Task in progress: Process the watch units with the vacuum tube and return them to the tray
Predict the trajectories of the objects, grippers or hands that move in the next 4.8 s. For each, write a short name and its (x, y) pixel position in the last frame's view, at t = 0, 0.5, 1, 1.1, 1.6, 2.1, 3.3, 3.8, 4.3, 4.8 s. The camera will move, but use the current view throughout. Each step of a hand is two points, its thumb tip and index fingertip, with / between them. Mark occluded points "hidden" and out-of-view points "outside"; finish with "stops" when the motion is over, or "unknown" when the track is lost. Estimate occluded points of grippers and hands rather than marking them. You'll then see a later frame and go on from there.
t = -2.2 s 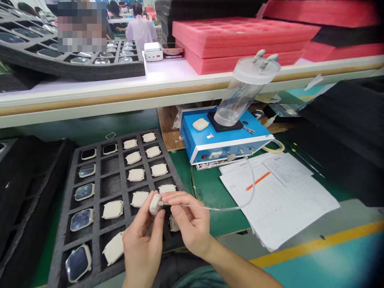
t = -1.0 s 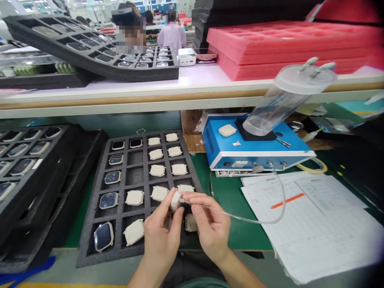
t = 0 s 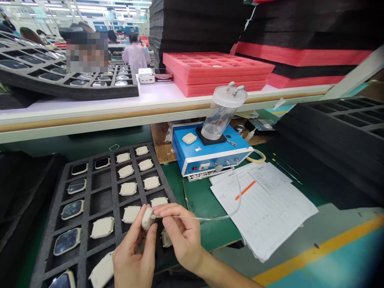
cream smartwatch body: (147, 218) (147, 218) (147, 219) (147, 219) (147, 219) (146, 220) (104, 200) stops
cream smartwatch body: (102, 162) (102, 162) (102, 162) (102, 162) (102, 162) (102, 162) (106, 164) (144, 225) stops
clear flexible vacuum tube: (217, 218) (217, 219) (217, 219) (218, 219) (216, 219) (224, 227) (216, 211) (216, 224) (212, 223) (211, 222)
left hand: (153, 223)/(145, 207) (153, 224)/(145, 207) (154, 223)/(146, 206) (154, 222)/(146, 206) (153, 224)/(146, 207) (136, 230)/(138, 211) (109, 164)/(105, 157) (146, 231)/(146, 221) stops

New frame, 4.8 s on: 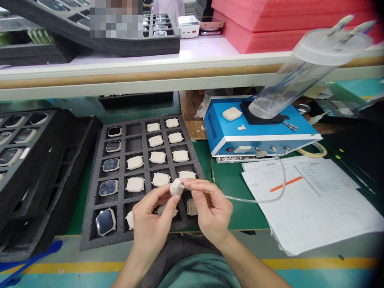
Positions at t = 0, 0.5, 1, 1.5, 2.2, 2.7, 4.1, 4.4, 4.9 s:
cream smartwatch body: (176, 187) (176, 187) (176, 184) (176, 184) (176, 185) (175, 185) (133, 150) (134, 146) (134, 146)
cream smartwatch body: (106, 221) (106, 221) (106, 221) (106, 221) (106, 221) (106, 221) (106, 221) (104, 229) (93, 225)
clear flexible vacuum tube: (255, 201) (255, 201) (259, 196) (260, 196) (258, 196) (258, 196) (263, 209) (250, 209) (256, 209)
left hand: (177, 195)/(177, 187) (177, 194)/(176, 186) (176, 192)/(171, 183) (177, 192)/(172, 183) (176, 192)/(172, 183) (177, 193)/(170, 182) (128, 140)/(136, 141) (106, 215)/(109, 209) (93, 229)/(94, 204)

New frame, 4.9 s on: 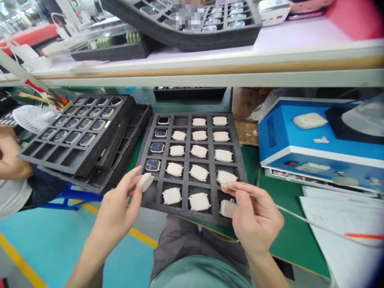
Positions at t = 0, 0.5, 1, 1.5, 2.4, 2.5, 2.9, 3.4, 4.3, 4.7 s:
cream smartwatch body: (145, 182) (206, 171) (215, 173) stops
clear flexible vacuum tube: (324, 229) (340, 228) (331, 227) (328, 224) (329, 223) (329, 224) (328, 223) (331, 222) (338, 220) (337, 220)
left hand: (145, 185)/(146, 168) (212, 173)/(204, 159) (218, 177)/(207, 169) (220, 178)/(210, 168) stops
right hand: (238, 191)/(233, 188) (244, 186)/(237, 182) (245, 187)/(240, 182) (243, 185)/(238, 180) (243, 186)/(237, 180) (243, 186)/(237, 181) (243, 186)/(238, 181) (244, 184)/(237, 179) (246, 181)/(240, 176) (246, 181)/(240, 176)

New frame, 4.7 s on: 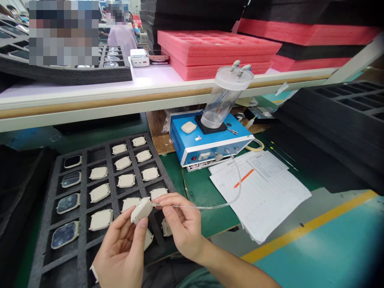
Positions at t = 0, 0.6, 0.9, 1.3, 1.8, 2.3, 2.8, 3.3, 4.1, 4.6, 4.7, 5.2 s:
cream smartwatch body: (142, 210) (141, 211) (141, 211) (142, 212) (142, 212) (142, 211) (113, 198) (95, 158) stops
cream smartwatch body: (65, 234) (65, 234) (65, 234) (65, 234) (65, 234) (65, 234) (65, 234) (65, 234) (125, 220) (134, 212) (134, 212) (137, 212)
clear flexible vacuum tube: (218, 206) (218, 206) (217, 207) (215, 210) (217, 208) (217, 208) (216, 217) (217, 217) (218, 217) (215, 212) stops
left hand: (147, 217)/(136, 208) (149, 217)/(135, 208) (149, 216)/(136, 208) (147, 219)/(136, 210) (149, 217)/(135, 209) (147, 217)/(134, 208) (108, 199)/(109, 189) (73, 179)/(73, 169) (110, 231)/(108, 211) (137, 217)/(125, 214) (138, 216)/(125, 212) (139, 218)/(129, 208)
right hand: (166, 207)/(157, 207) (165, 207)/(157, 207) (166, 207)/(158, 208) (166, 209)/(157, 209) (166, 207)/(157, 208) (166, 207)/(156, 208) (167, 214)/(158, 217) (163, 217)/(156, 218) (164, 216)/(156, 217) (164, 213)/(155, 213) stops

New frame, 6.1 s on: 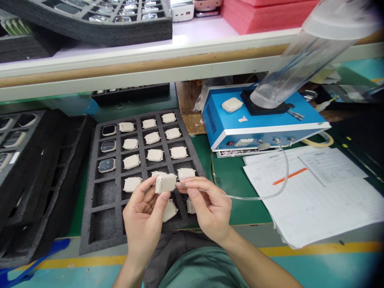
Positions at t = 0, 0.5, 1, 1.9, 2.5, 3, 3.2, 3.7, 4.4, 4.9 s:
cream smartwatch body: (166, 183) (165, 184) (164, 182) (164, 181) (165, 183) (164, 182) (164, 182) (164, 182) (104, 235) (104, 228)
clear flexible vacuum tube: (256, 198) (254, 196) (257, 195) (257, 194) (257, 197) (256, 195) (257, 194) (257, 195) (250, 211) (253, 208)
left hand: (170, 189)/(158, 178) (168, 189)/(157, 178) (167, 187)/(156, 176) (170, 188)/(156, 177) (170, 189)/(158, 178) (168, 189)/(156, 178) (169, 188)/(155, 178) (167, 188)/(155, 177) (100, 241)/(95, 225) (98, 216)/(106, 202)
right hand: (191, 189)/(182, 187) (190, 187)/(182, 187) (190, 186)/(180, 185) (189, 186)/(180, 184) (190, 187)/(182, 186) (190, 186)/(181, 186) (190, 186)/(180, 185) (190, 186)/(180, 185) (191, 195)/(187, 195) (187, 196)/(183, 194)

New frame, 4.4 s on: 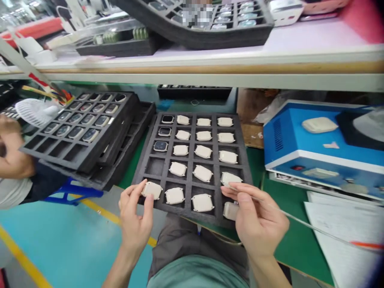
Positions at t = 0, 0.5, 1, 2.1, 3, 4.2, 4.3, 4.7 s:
cream smartwatch body: (160, 146) (160, 146) (174, 155) (216, 178) (215, 179) (215, 178) (215, 179) (212, 176)
clear flexible vacuum tube: (324, 235) (327, 235) (346, 240) (337, 230) (341, 231) (344, 230) (346, 230) (347, 228)
left hand: (150, 193)/(147, 181) (153, 175)/(158, 168) (171, 157)/(174, 149) (218, 185)/(220, 174) (219, 184)/(220, 173) (218, 185)/(220, 173) (218, 185)/(218, 173) (218, 183)/(215, 170)
right hand: (240, 193)/(235, 191) (235, 192)/(230, 189) (239, 189)/(231, 185) (242, 188)/(239, 183) (245, 188)/(238, 183) (246, 187)/(239, 183) (246, 187)/(239, 183) (248, 184)/(238, 180)

